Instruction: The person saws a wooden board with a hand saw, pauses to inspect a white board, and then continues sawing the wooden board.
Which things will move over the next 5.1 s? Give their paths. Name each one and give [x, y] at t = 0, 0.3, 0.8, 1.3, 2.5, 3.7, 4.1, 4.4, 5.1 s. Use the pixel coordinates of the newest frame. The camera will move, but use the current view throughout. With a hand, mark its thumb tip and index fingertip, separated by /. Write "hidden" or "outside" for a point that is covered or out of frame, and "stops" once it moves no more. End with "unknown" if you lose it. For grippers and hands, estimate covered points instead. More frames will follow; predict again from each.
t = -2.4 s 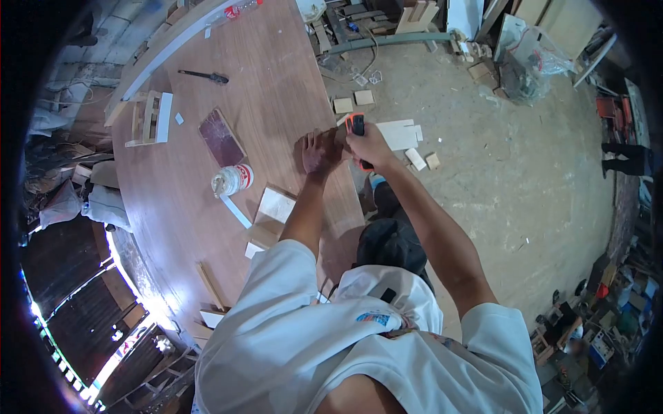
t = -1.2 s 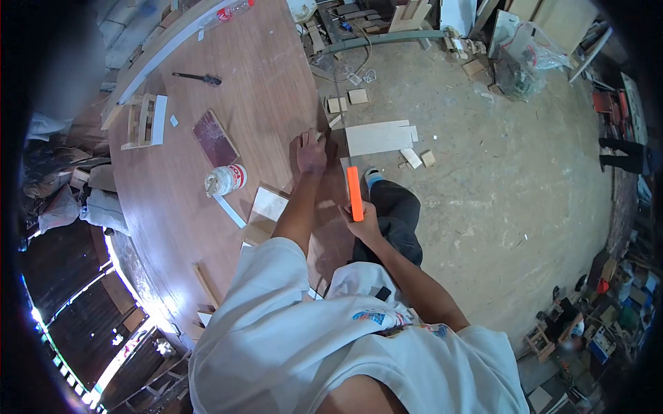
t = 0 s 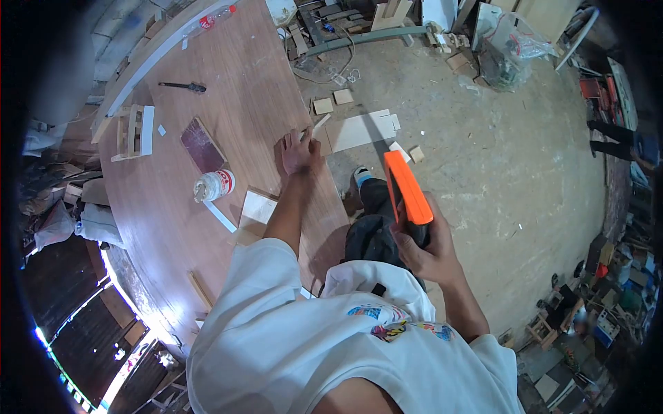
hand saw with orange and black handle: [394, 166] [359, 174] [358, 181] [366, 203] [330, 119] [334, 125] [345, 134] [330, 117] [327, 125]
notched wooden board with one white face: [354, 132] [354, 132] [354, 132] [353, 132] [370, 130] [370, 134] [385, 124] [366, 131] [361, 127]
right hand: [395, 234]/[400, 205] [369, 243]/[370, 214] [363, 259]/[366, 228] [367, 298]/[370, 263] [324, 127]/[328, 125] [324, 132]/[331, 137] [349, 140]/[350, 137] [324, 125]/[327, 130] [325, 135]/[327, 134]

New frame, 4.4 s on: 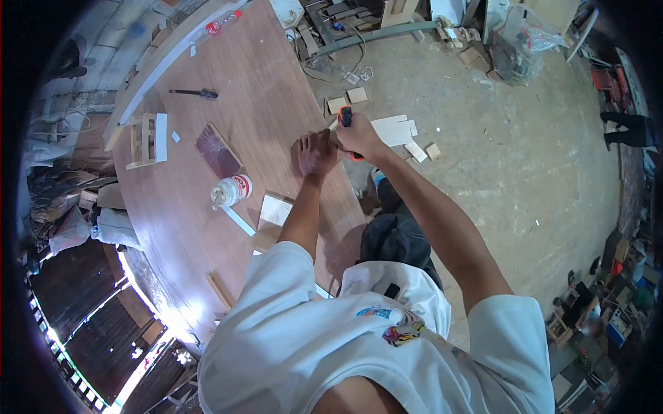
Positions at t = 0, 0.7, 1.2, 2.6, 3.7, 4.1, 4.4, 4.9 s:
hand saw with orange and black handle: [344, 121] [342, 129] [354, 159] [433, 170] [467, 158] [459, 147] [467, 175] [465, 174]
notched wooden board with one white face: [381, 132] [376, 129] [373, 139] [361, 120] [397, 94] [408, 92] [408, 92] [408, 98]
left hand: [332, 140]/[327, 127] [332, 143]/[327, 129] [330, 147]/[329, 131] [325, 140]/[316, 124] [357, 128]/[400, 135] [357, 133]/[424, 138] [356, 133]/[422, 139] [362, 134]/[426, 138]
right hand: [339, 130]/[341, 134] [340, 139]/[342, 138] [350, 211]/[354, 213] [425, 219]/[423, 217] [471, 176]/[470, 179] [464, 165]/[464, 171] [466, 184]/[467, 186] [461, 183]/[464, 187]

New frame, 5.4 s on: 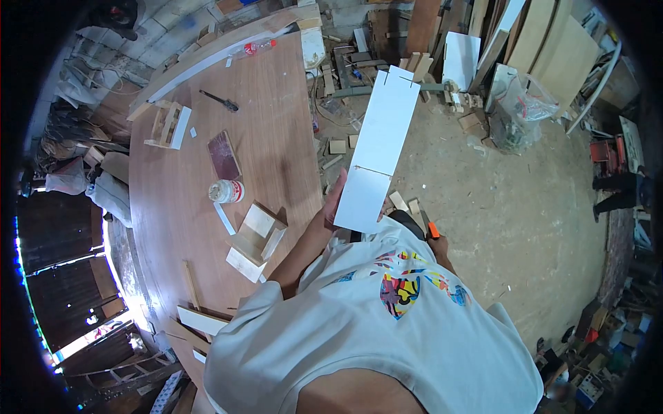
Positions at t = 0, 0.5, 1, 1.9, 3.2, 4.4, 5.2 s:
hand saw with orange and black handle: [431, 226] [430, 224] [429, 222] [429, 222] [428, 222] [427, 222] [428, 211]
notched wooden board with one white face: [379, 146] [372, 144] [381, 141] [385, 144] [390, 162] [387, 152] [346, 167]
left hand: [335, 167]/[383, 178] [333, 164]/[380, 174] [347, 168]/[367, 180] [373, 182]/[370, 186] [362, 184]/[366, 190] [368, 195]/[358, 171] [325, 189]/[318, 161]
right hand: [426, 235]/[430, 236] [425, 232]/[430, 236] [425, 230]/[429, 234] [424, 232]/[429, 234] [424, 232]/[428, 233] [423, 231]/[428, 234] [427, 212]/[431, 212]

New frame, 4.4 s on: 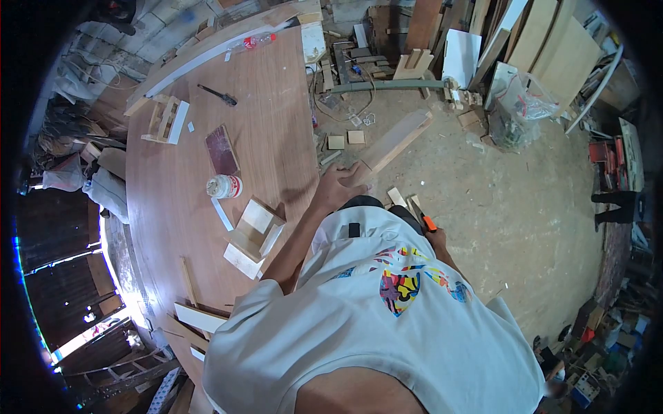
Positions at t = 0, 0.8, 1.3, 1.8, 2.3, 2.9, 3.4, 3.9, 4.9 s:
hand saw with orange and black handle: [426, 218] [427, 208] [396, 147] [336, 151] [330, 153] [328, 156] [330, 157] [327, 128] [330, 146]
notched wooden board with one white face: [388, 148] [345, 162] [346, 157] [351, 156] [347, 155] [351, 156] [352, 164] [365, 152] [357, 158]
left hand: [368, 190]/[359, 166] [324, 185]/[317, 156] [321, 173]/[318, 148] [319, 168]/[317, 146] [320, 166]/[317, 146] [318, 169]/[316, 146] [319, 175]/[320, 151] [320, 179]/[315, 149] [320, 180]/[318, 149]
right hand: [422, 227]/[427, 231] [426, 209]/[430, 209] [393, 189]/[397, 179] [336, 192]/[341, 179] [328, 197]/[333, 182] [324, 179]/[326, 175] [324, 183]/[328, 176] [316, 130]/[322, 136] [329, 151]/[331, 150]

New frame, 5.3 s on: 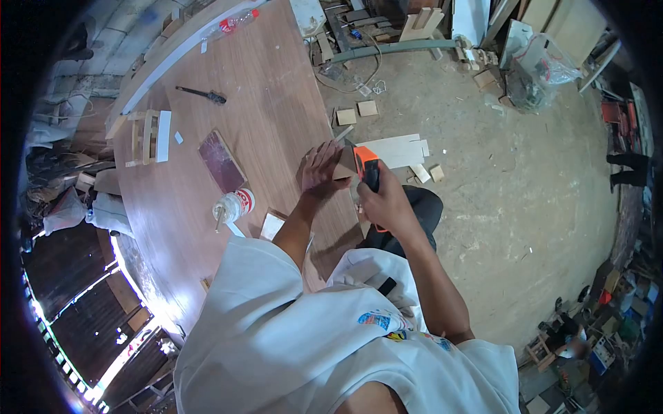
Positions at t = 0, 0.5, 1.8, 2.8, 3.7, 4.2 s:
hand saw with orange and black handle: [360, 160] [360, 142] [372, 185] [364, 161] [366, 177] [364, 156]
left hand: [349, 179]/[342, 145] [352, 180]/[340, 144] [348, 179]/[340, 147] [348, 182]/[343, 148] [337, 172]/[340, 146] [347, 181]/[340, 146]
right hand: [362, 181]/[365, 171] [351, 159]/[354, 159] [376, 229]/[378, 218] [364, 180]/[366, 178] [360, 217]/[366, 212] [366, 175]/[371, 168]

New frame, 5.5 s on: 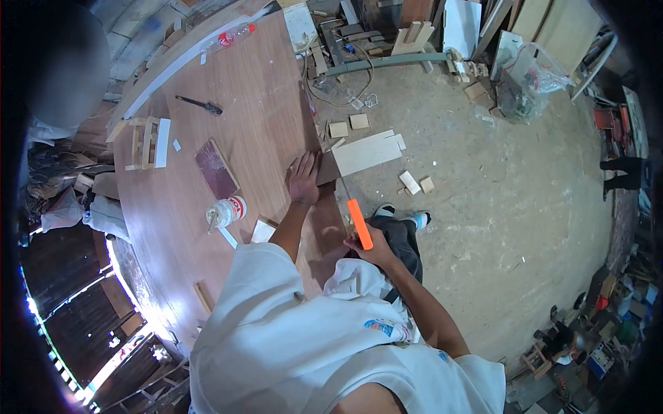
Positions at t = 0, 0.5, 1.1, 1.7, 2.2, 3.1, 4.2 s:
hand saw with orange and black handle: [351, 202] [348, 180] [425, 159] [363, 172] [348, 171] [340, 177] [345, 172]
left hand: [314, 173]/[316, 158] [333, 182]/[315, 151] [331, 185]/[324, 154] [334, 185]/[323, 152] [336, 186]/[322, 151] [332, 187]/[324, 156] [326, 176]/[326, 155]
right hand: [347, 245]/[354, 239] [354, 245]/[364, 242] [427, 208]/[428, 195] [371, 236]/[373, 213] [351, 222]/[354, 205] [342, 210]/[342, 194] [345, 198]/[347, 192]

